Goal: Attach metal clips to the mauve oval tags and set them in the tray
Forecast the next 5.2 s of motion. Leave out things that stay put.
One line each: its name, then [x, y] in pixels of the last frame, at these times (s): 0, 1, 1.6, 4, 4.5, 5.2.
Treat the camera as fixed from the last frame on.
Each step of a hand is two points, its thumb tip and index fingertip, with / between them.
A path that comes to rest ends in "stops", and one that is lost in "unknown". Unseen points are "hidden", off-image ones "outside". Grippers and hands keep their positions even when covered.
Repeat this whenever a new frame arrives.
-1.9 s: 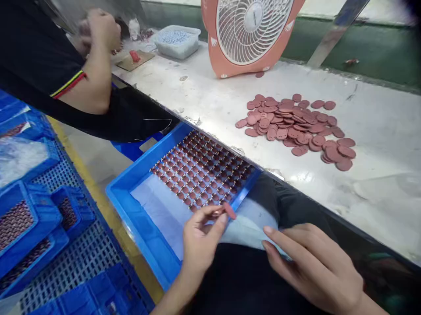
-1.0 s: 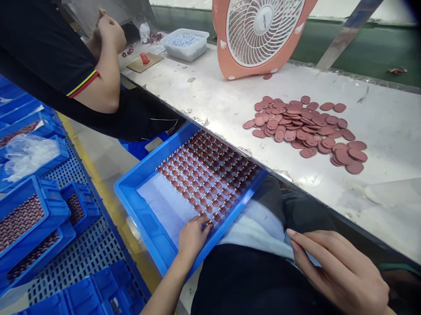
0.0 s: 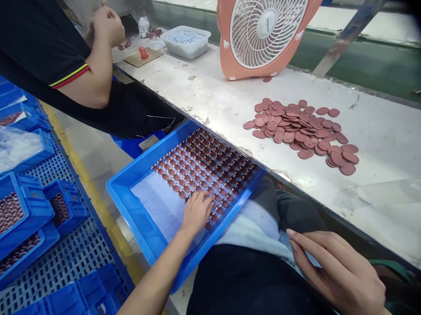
left hand: [212, 204]/[213, 199] [232, 188]/[230, 182] [246, 174]/[243, 166] [215, 204]/[212, 192] [181, 226]/[182, 216] [292, 170]/[300, 157]

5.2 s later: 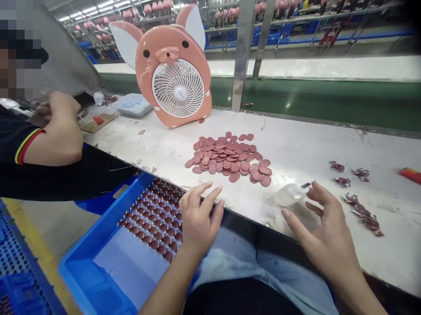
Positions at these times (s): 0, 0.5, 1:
clear glue bottle with needle tip: [288, 196] [303, 196] [294, 235]
mauve oval tag: [234, 177] [245, 195] [270, 246]
left hand: [219, 202]/[221, 189] [252, 217]/[246, 198] [262, 250]/[272, 251]
right hand: [285, 209]/[313, 184] [287, 199]/[291, 190] [273, 236]/[276, 235]

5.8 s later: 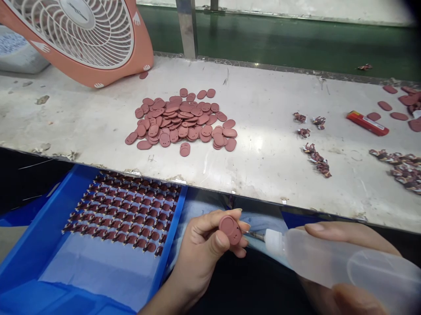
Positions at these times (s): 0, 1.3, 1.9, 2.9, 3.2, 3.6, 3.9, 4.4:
clear glue bottle with needle tip: [342, 265] [271, 152] stops
mauve oval tag: [230, 230] hidden [225, 221] [236, 239] [237, 240] [234, 236] [234, 237] [233, 247]
small metal clip: hidden [322, 171] [300, 188] [249, 238] [248, 246] [243, 247] [243, 250] [248, 272]
right hand: [341, 275]/[311, 234] [328, 173]/[327, 177] [305, 206]/[303, 185] [258, 247]/[244, 240] [260, 253]/[248, 250] [257, 250]/[245, 252] [258, 253]/[246, 257] [256, 268]/[242, 265]

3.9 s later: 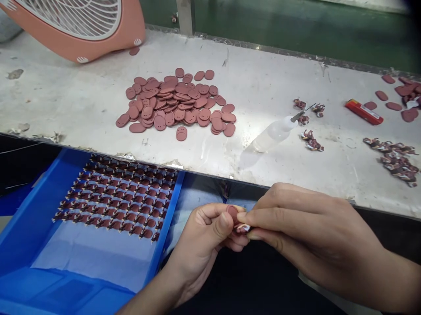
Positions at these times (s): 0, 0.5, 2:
mauve oval tag: [232, 216] [232, 225] [218, 221]
small metal clip: [242, 227] [247, 247] [230, 229]
left hand: [234, 209]/[241, 236] [236, 225]/[244, 221] [213, 213]/[228, 223]
right hand: [257, 230]/[245, 233] [254, 244]/[241, 241] [243, 245]/[225, 213]

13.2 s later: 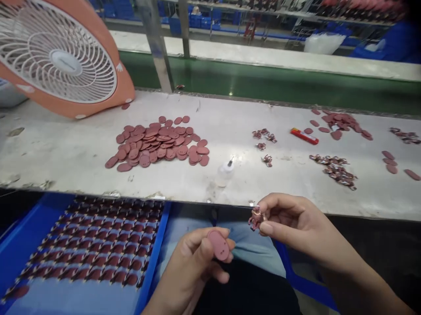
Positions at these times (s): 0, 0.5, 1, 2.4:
mauve oval tag: [218, 246] [213, 252] [213, 250] [204, 261]
small metal clip: [256, 219] [228, 240] [221, 246] [220, 294]
left hand: [214, 234]/[225, 236] [211, 240]/[219, 266] [208, 237]/[220, 260] [207, 270]/[219, 257]
right hand: [254, 224]/[253, 218] [231, 247]/[222, 247] [229, 250]/[212, 249] [229, 286]/[221, 294]

